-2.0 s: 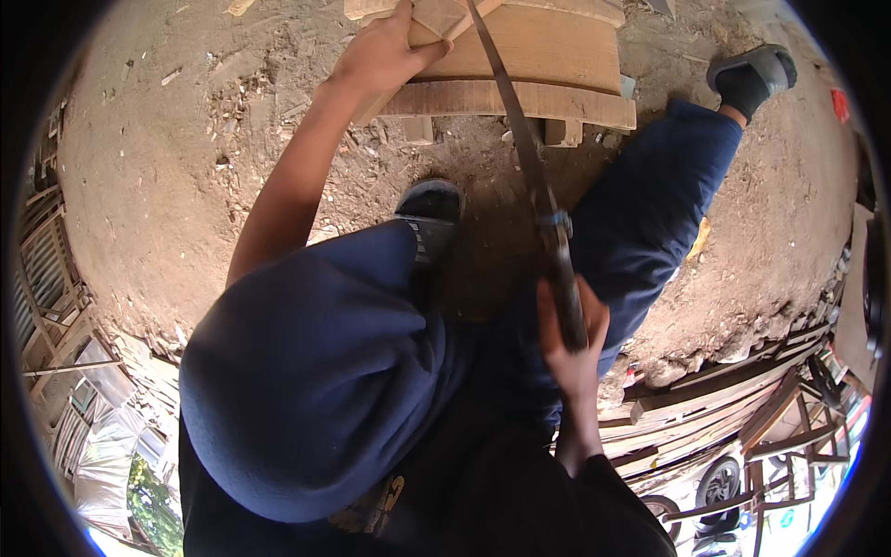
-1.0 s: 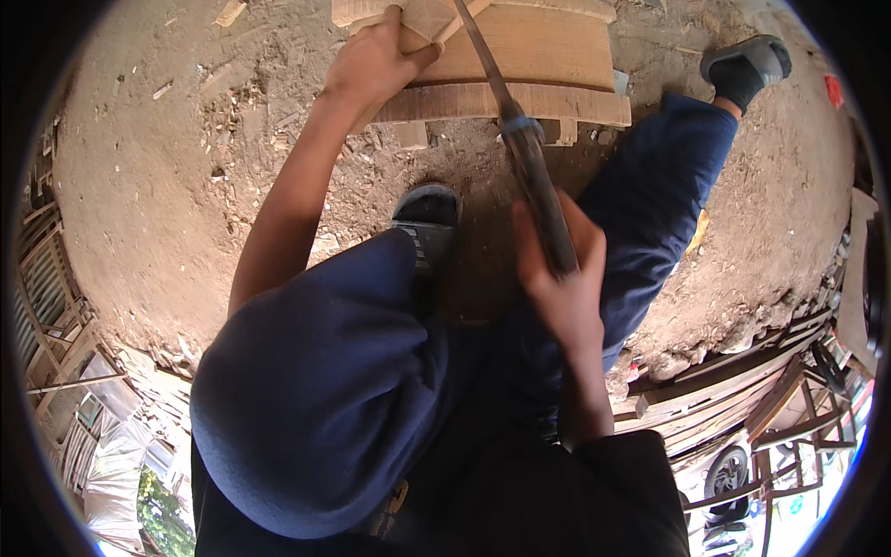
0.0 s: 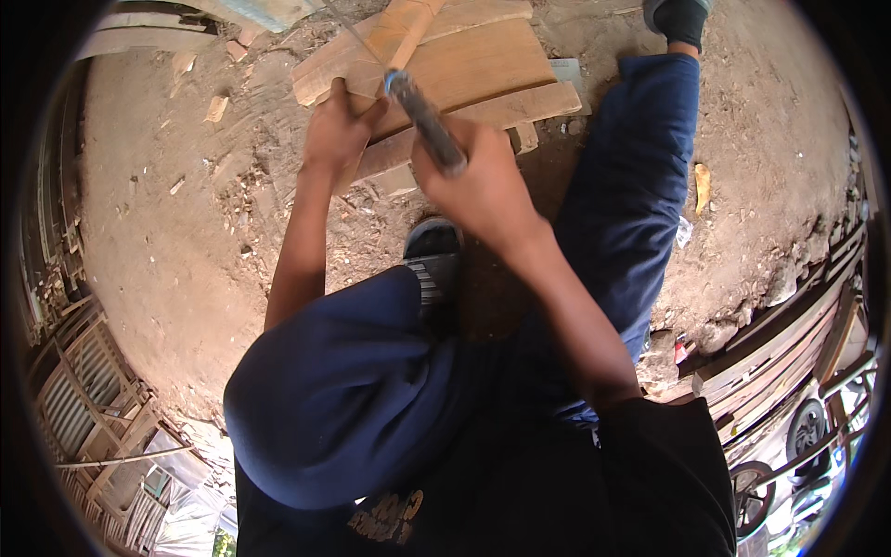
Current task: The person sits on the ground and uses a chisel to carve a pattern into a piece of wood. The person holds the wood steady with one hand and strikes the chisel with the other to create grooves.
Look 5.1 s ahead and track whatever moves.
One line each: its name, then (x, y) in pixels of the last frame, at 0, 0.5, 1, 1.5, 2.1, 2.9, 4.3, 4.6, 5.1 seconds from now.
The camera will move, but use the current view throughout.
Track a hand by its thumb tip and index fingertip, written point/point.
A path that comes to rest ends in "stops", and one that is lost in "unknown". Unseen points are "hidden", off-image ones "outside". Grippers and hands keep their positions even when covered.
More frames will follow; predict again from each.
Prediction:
hand saw with dark handle and blue tie: (397, 82) (398, 76) (407, 93) (443, 122) (436, 108) (443, 124) (403, 75) (445, 139) (414, 98)
wooden plank with zigzag grooves: (394, 39) (391, 40) (384, 48) (385, 53) (378, 58) (367, 64) stops
right hand: (430, 148)/(440, 156) (429, 142)/(443, 154) (439, 163)/(451, 172) (472, 191)/(484, 204) (470, 173)/(480, 184) (475, 194)/(483, 197) (433, 140)/(441, 146) (469, 210)/(475, 219) (444, 167)/(455, 179)

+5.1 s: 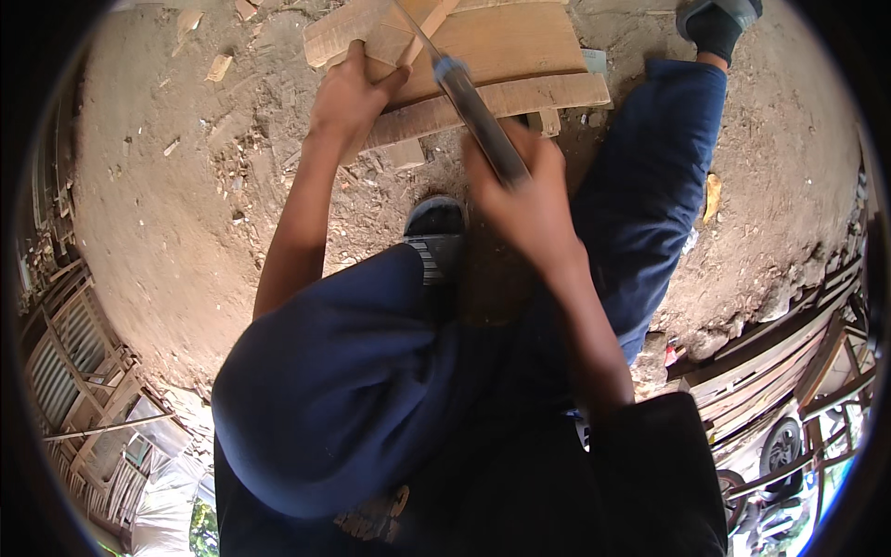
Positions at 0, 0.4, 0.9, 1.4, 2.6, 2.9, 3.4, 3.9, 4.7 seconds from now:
hand saw with dark handle and blue tie: (447, 68) (454, 81) (446, 43) (451, 68) (446, 34) (459, 81) (449, 44) (455, 51) (443, 67)
right hand: (470, 144)/(480, 159) (475, 153)/(484, 167) (465, 114)/(473, 132) (469, 145)/(478, 159) (466, 94)/(478, 115) (475, 149)/(483, 161) (471, 114)/(474, 124) (475, 123)/(481, 134) (468, 145)/(476, 154)

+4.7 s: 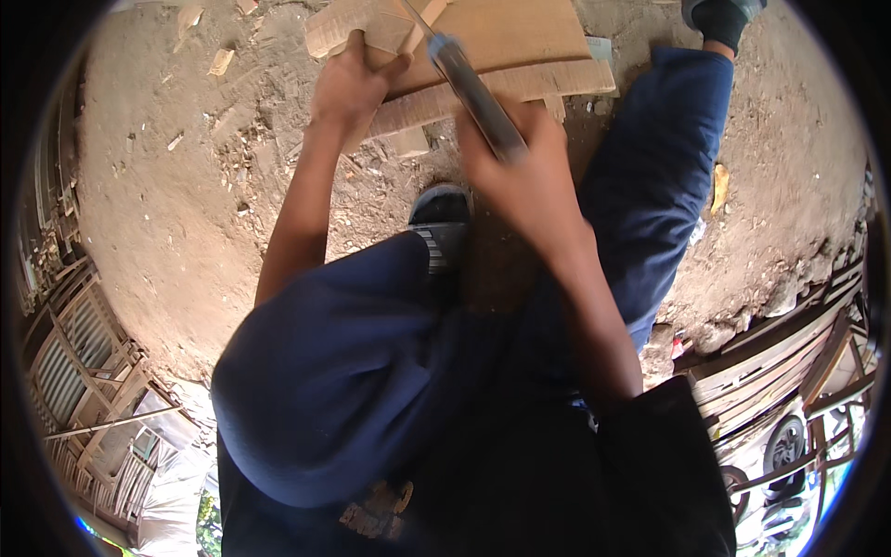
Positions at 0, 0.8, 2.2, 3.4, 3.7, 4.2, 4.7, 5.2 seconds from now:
hand saw with dark handle and blue tie: (441, 46) (434, 24) (447, 56) (436, 25) (482, 86) (453, 33) (444, 24) (445, 42)
right hand: (468, 124)/(478, 133) (462, 109)/(470, 121) (473, 136)/(483, 147) (464, 116)/(471, 125) (503, 167)/(507, 173) (481, 117)/(493, 134) (479, 118)/(486, 131) (474, 124)/(483, 137)

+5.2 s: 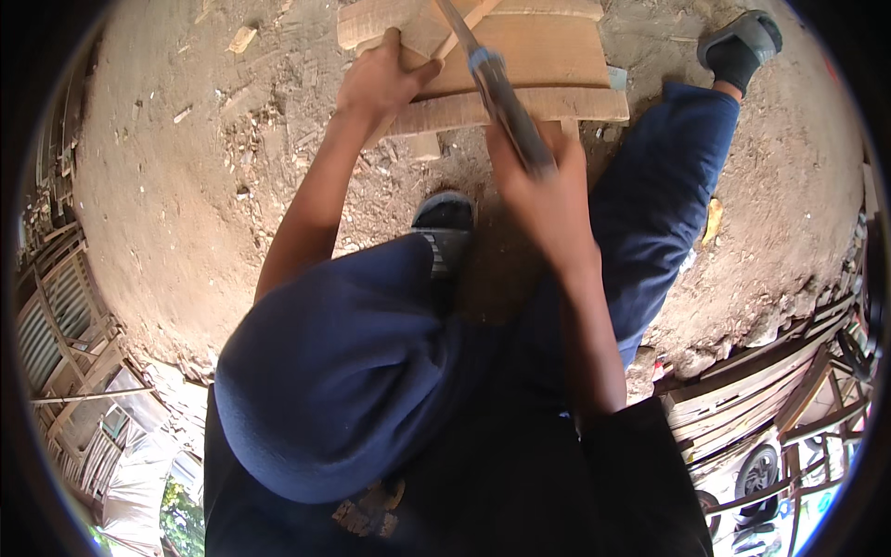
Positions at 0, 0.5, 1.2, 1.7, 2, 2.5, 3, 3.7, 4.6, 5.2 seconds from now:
hand saw with dark handle and blue tie: (482, 60) (488, 102) (478, 43) (470, 31) (497, 104) (483, 66) (581, 141) (558, 171) (540, 164) (523, 163)
wooden plank with zigzag grooves: (433, 25) (431, 23) (432, 21) (422, 22) (426, 20) (433, 19) (443, 16) (447, 17) (460, 34) (461, 32)
left hand: (444, 66)/(400, 42) (439, 65)/(393, 45) (435, 61)/(391, 41) (434, 60)/(392, 44) (437, 63)/(393, 46) (433, 63)/(386, 39) (440, 63)/(393, 44) (437, 69)/(396, 49) (449, 61)/(421, 65) (446, 51)/(426, 71)
right hand: (499, 144)/(505, 157) (501, 172)/(507, 185) (484, 131)/(491, 137) (484, 121)/(491, 132) (505, 181)/(512, 190) (488, 144)/(496, 155) (570, 210)/(568, 216) (554, 237)/(553, 251) (536, 234)/(543, 252) (522, 237)/(533, 255)

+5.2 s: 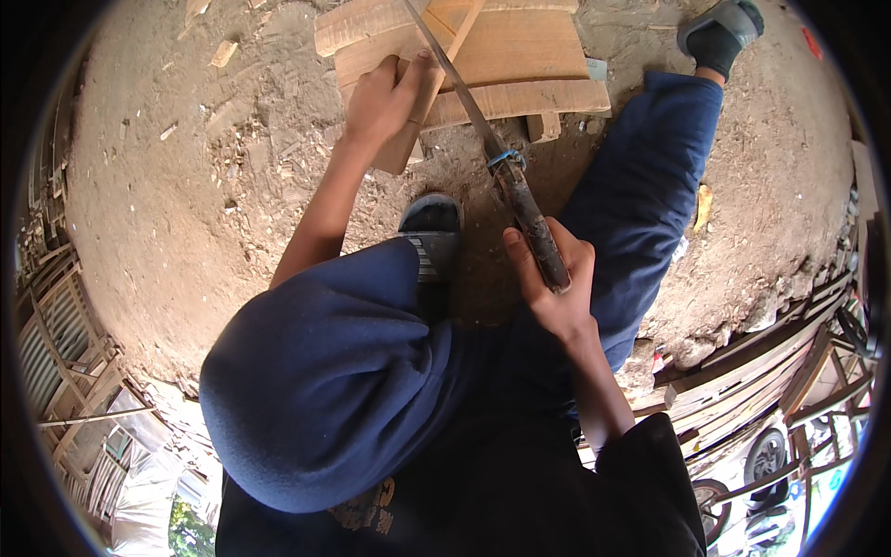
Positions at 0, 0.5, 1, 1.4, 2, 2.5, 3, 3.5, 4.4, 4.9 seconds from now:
hand saw with dark handle and blue tie: (504, 159) (500, 157) (498, 152) (500, 154) (521, 152) (527, 145) (523, 168) (542, 139) (514, 171) (511, 158)
wooden plank with zigzag grooves: (437, 35) (439, 36) (440, 36) (439, 37) (437, 38) (440, 38) (443, 33) (442, 27) (502, 61) (496, 53)
left hand: (423, 53)/(405, 76) (426, 55)/(405, 76) (426, 55)/(405, 74) (426, 55)/(405, 72) (422, 57)/(402, 74) (422, 58)/(405, 68) (424, 82)/(389, 68) (441, 73)/(383, 53) (429, 94)/(406, 43) (410, 61)/(391, 32)
right hand: (507, 233)/(519, 251) (507, 235)/(520, 252) (509, 233)/(520, 246) (511, 233)/(525, 251) (541, 226)/(548, 232) (553, 218)/(563, 230) (530, 244)/(547, 260) (549, 213)/(561, 237) (523, 247)/(537, 261) (518, 225)/(531, 243)

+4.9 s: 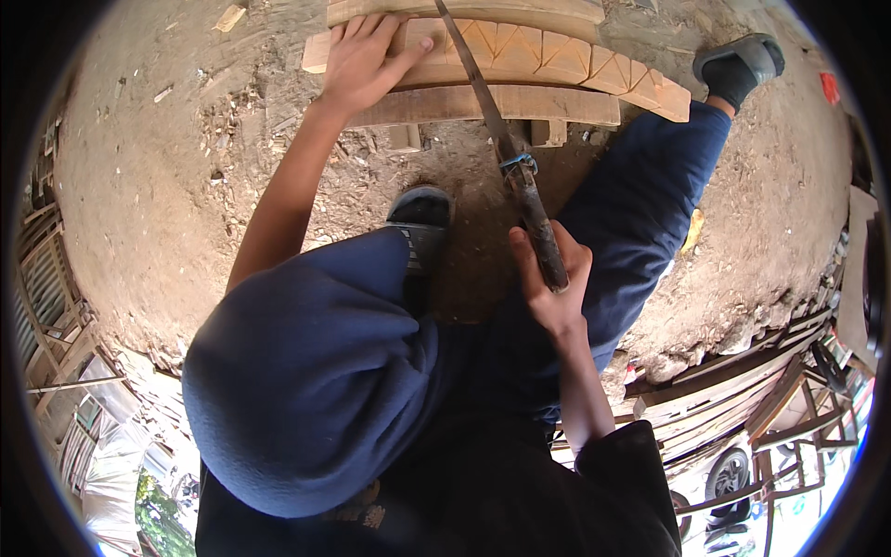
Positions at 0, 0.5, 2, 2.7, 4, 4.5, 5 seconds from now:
hand saw with dark handle and blue tie: (515, 162) (502, 155) (499, 155) (502, 167) (506, 177) (501, 165) (512, 192)
left hand: (423, 47)/(407, 15) (424, 44)/(397, 20) (424, 45)/(395, 22) (424, 45)/(395, 23) (423, 41)/(389, 29) (418, 42)/(391, 22) (416, 41)/(383, 29)
right hand: (514, 230)/(524, 250) (502, 227)/(517, 250) (501, 230)/(510, 252) (502, 240)/(511, 257) (509, 254)/(517, 269) (507, 245)/(512, 258) (512, 256)/(518, 270)

